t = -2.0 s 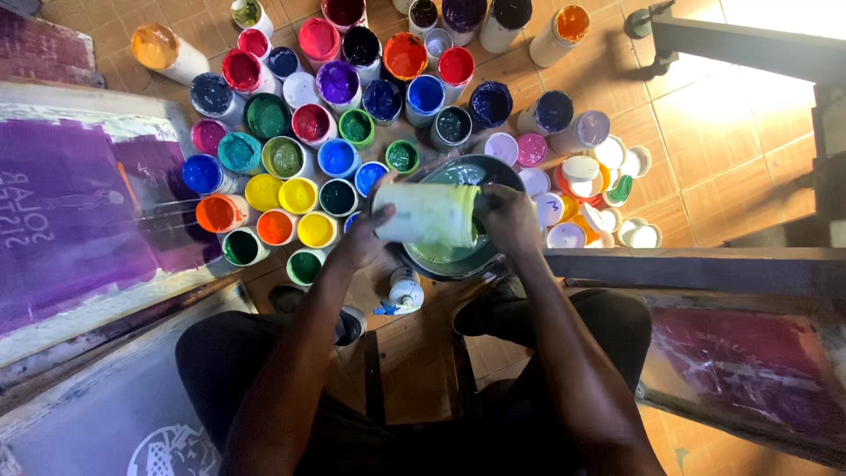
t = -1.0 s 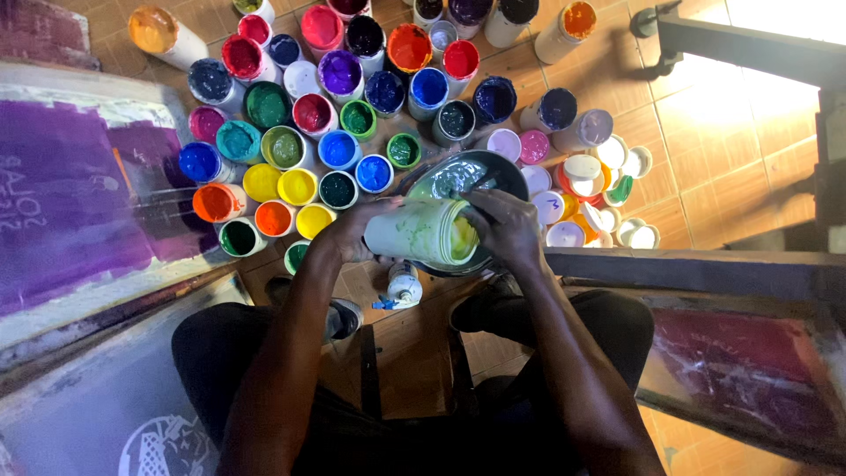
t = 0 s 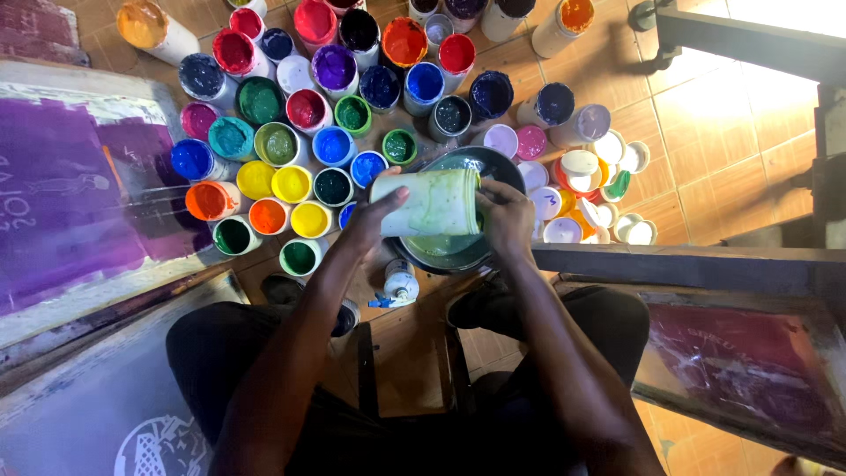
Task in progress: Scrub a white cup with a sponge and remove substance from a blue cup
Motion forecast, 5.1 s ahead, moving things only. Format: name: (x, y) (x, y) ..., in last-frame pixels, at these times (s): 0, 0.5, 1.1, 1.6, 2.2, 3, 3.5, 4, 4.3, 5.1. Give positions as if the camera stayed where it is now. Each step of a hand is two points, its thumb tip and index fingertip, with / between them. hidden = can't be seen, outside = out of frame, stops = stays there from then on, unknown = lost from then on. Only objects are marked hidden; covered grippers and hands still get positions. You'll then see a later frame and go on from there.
white cup of lime green paint: (426, 204) (426, 224) (428, 224) (429, 225) (415, 248) (412, 237) (404, 236) (407, 236) (413, 235) (416, 239)
left hand: (401, 191)/(390, 166) (405, 202)/(415, 223) (400, 195)/(417, 227) (405, 194)/(418, 226) (388, 188)/(421, 208) (386, 183)/(417, 201) (379, 195)/(403, 197) (378, 199)/(399, 196) (383, 193)/(404, 202) (383, 194)/(406, 206)
right hand: (469, 195)/(473, 183) (469, 197)/(470, 179) (469, 217)/(470, 183) (476, 202)/(470, 190) (466, 212)/(465, 202) (422, 204)/(429, 201) (467, 197)/(458, 203) (469, 230)/(471, 224) (471, 200)/(467, 214) (445, 220)/(445, 221)

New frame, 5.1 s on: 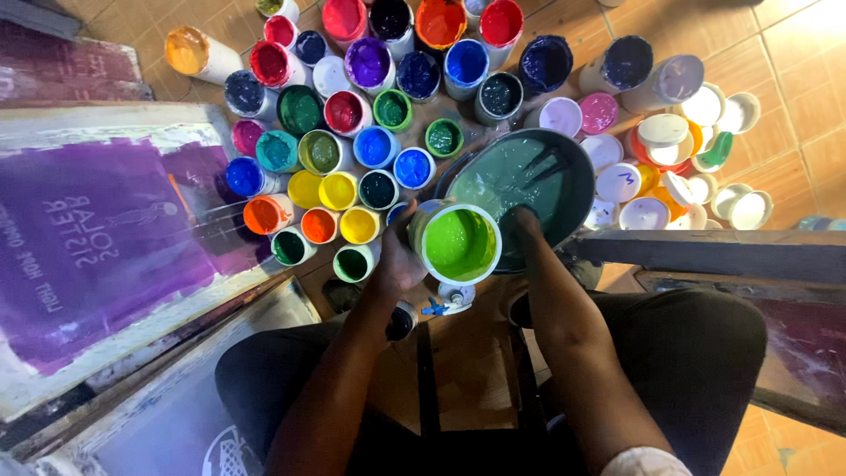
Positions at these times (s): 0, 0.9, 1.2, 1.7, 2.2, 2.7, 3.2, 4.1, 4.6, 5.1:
white cup of lime green paint: (456, 241) (450, 219) (452, 216) (452, 218) (455, 221) (455, 214) (457, 203) (459, 184) (450, 185) (445, 185)
dark scrubbing sponge: hidden (520, 206) hidden hidden hidden (519, 203) (520, 212) (511, 211) (518, 186) (515, 191)
left hand: (417, 194)/(442, 205) (408, 189)/(432, 194) (407, 187)/(430, 192) (410, 188)/(426, 190) (409, 188)/(430, 194) (408, 187)/(426, 194) (400, 181)/(419, 191) (403, 177)/(430, 184) (398, 180)/(425, 189) (392, 181)/(419, 187)
right hand: (495, 206)/(496, 208) (529, 187)/(514, 194) (522, 201)/(511, 208) (524, 215)/(506, 221) (508, 185)/(482, 191) (526, 170)/(497, 184) (508, 220)/(514, 208) (504, 189)/(506, 189) (512, 175)/(511, 202) (511, 180)/(516, 201)

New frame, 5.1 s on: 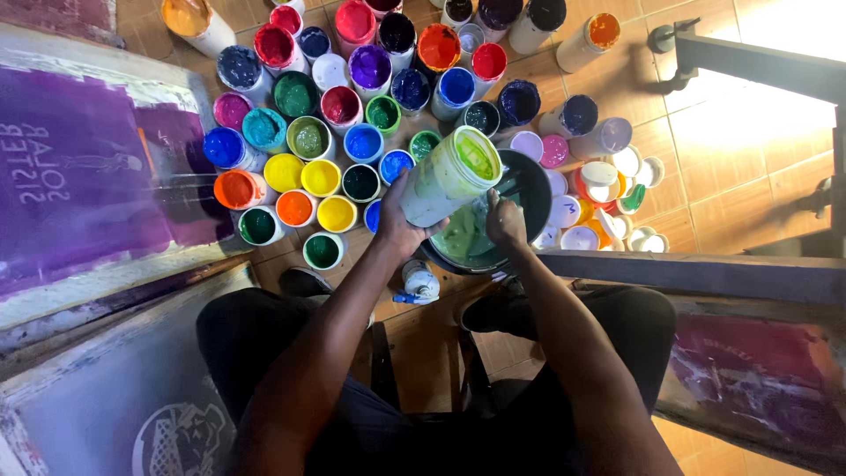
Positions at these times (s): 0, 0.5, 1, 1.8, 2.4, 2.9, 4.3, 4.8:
white cup of lime green paint: (449, 177) (447, 170) (453, 165) (449, 157) (462, 160) (446, 168) (446, 194) (458, 180)
dark scrubbing sponge: (493, 201) (513, 196) (485, 163) (487, 148) (435, 190) (479, 140) (483, 176) (427, 196)
left hand: (404, 165)/(423, 177) (399, 163)/(420, 174) (414, 159)/(437, 165) (402, 153)/(436, 164) (420, 164)/(413, 163) (423, 167)/(408, 158) (432, 175)/(419, 163) (418, 167)/(411, 161)
right hand: (492, 190)/(492, 211) (501, 193)/(505, 182) (484, 166)/(496, 161) (499, 174)/(496, 142) (460, 192)/(450, 178) (487, 170)/(481, 149) (477, 170)/(457, 166) (432, 208)/(427, 185)

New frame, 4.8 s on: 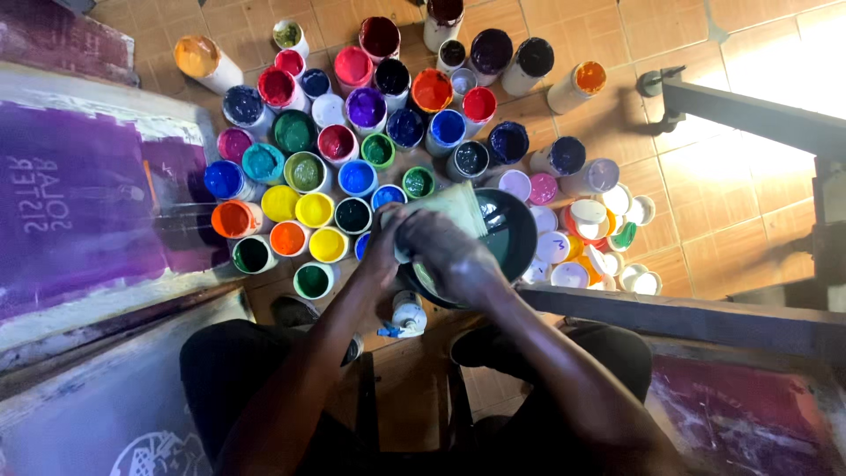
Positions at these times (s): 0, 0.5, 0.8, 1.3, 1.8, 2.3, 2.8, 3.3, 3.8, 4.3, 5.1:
white cup of lime green paint: (443, 219) (415, 194) (415, 193) (433, 188) (448, 196) (431, 206) (433, 201) (437, 194) (430, 192) (443, 193) (440, 192)
dark scrubbing sponge: (407, 238) (420, 242) (471, 206) (417, 226) (426, 230) (459, 200) (459, 203) (430, 230) (449, 204) (467, 193) (459, 204)
left hand: (404, 207)/(398, 200) (369, 188)/(377, 188) (373, 194)/(389, 189) (393, 198)/(416, 194) (406, 223)/(414, 216) (412, 218)/(405, 199) (409, 217)/(403, 194) (405, 212)/(399, 194) (401, 209)/(400, 190) (427, 227)/(408, 191) (422, 222)/(403, 187)
right hand: (412, 250)/(407, 227) (450, 233)/(435, 217) (483, 198)/(489, 174) (425, 237)/(423, 215) (429, 232)/(409, 219) (473, 211)/(457, 201) (459, 214)/(446, 198) (446, 240)/(423, 234) (448, 221)/(440, 208) (462, 211)/(442, 203) (456, 245)/(447, 216)

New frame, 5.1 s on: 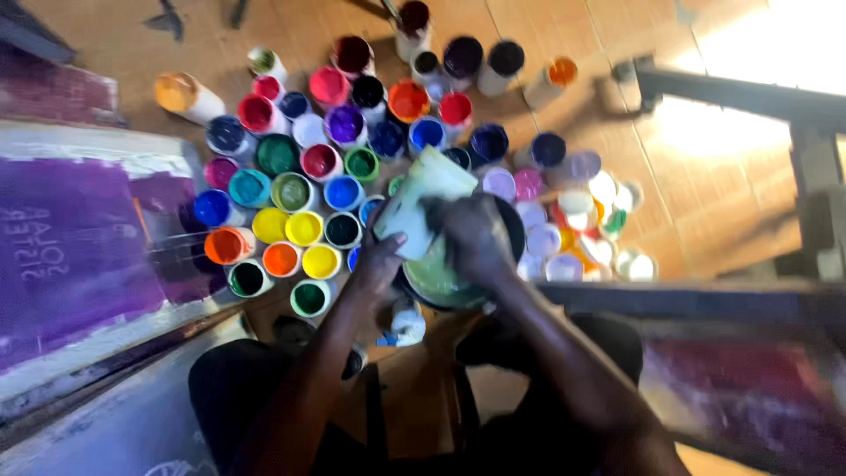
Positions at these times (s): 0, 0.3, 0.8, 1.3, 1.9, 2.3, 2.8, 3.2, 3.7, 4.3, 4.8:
white cup of lime green paint: (423, 201) (418, 198) (421, 204) (434, 202) (441, 224) (428, 215) (428, 212) (427, 196) (421, 191) (425, 199) (416, 201)
dark scrubbing sponge: (436, 213) (444, 198) (431, 224) (427, 214) (470, 198) (463, 211) (461, 214) (452, 203) (423, 208) (430, 192) (442, 186)
left hand: (407, 232)/(387, 200) (402, 230)/(381, 198) (402, 233)/(383, 204) (423, 251)/(396, 200) (431, 264)/(412, 205) (389, 216)/(406, 205) (384, 212)/(407, 205) (395, 208)/(423, 207) (397, 210)/(385, 203) (420, 228)/(389, 199) (418, 229)/(380, 195)
right hand: (436, 253)/(427, 225) (442, 236)/(441, 225) (437, 255)/(426, 233) (432, 238)/(423, 231) (476, 201)/(470, 194) (459, 222)/(461, 216) (461, 227)/(463, 219) (445, 219)/(445, 216) (423, 241)/(421, 231) (436, 227)/(425, 222) (444, 212)/(433, 211)

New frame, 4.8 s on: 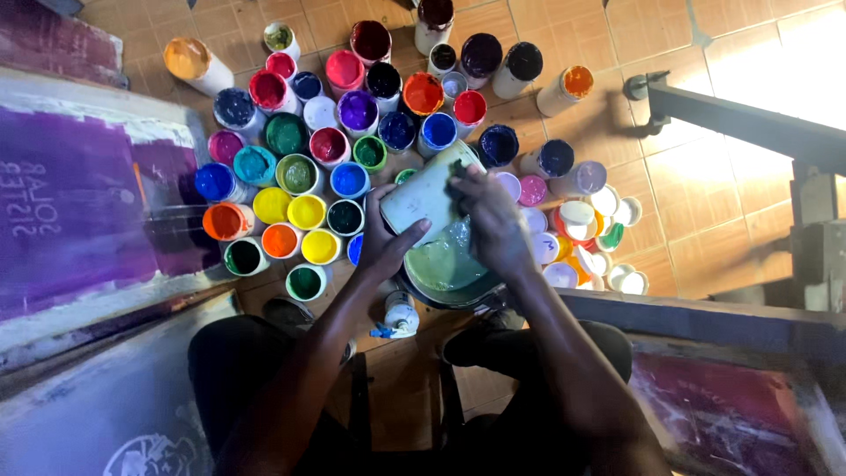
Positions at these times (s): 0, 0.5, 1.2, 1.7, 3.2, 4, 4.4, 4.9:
white cup of lime green paint: (431, 194) (436, 195) (449, 191) (445, 195) (446, 194) (446, 192) (440, 185) (441, 184)
dark scrubbing sponge: (461, 182) (514, 205) (502, 198) (492, 204) (494, 204) (511, 203) (490, 217) (468, 215)
left hand: (430, 223)/(395, 185) (433, 228)/(393, 184) (452, 231)/(409, 193) (454, 237)/(406, 199) (449, 235)/(404, 194) (435, 225)/(402, 189) (397, 198)/(418, 191) (417, 198)/(404, 188)
right hand: (461, 208)/(449, 206) (514, 194)/(518, 177) (487, 186)/(493, 175) (485, 187)/(492, 182) (494, 185)/(486, 180) (511, 192)/(509, 193) (486, 209)/(487, 204) (449, 208)/(458, 207)

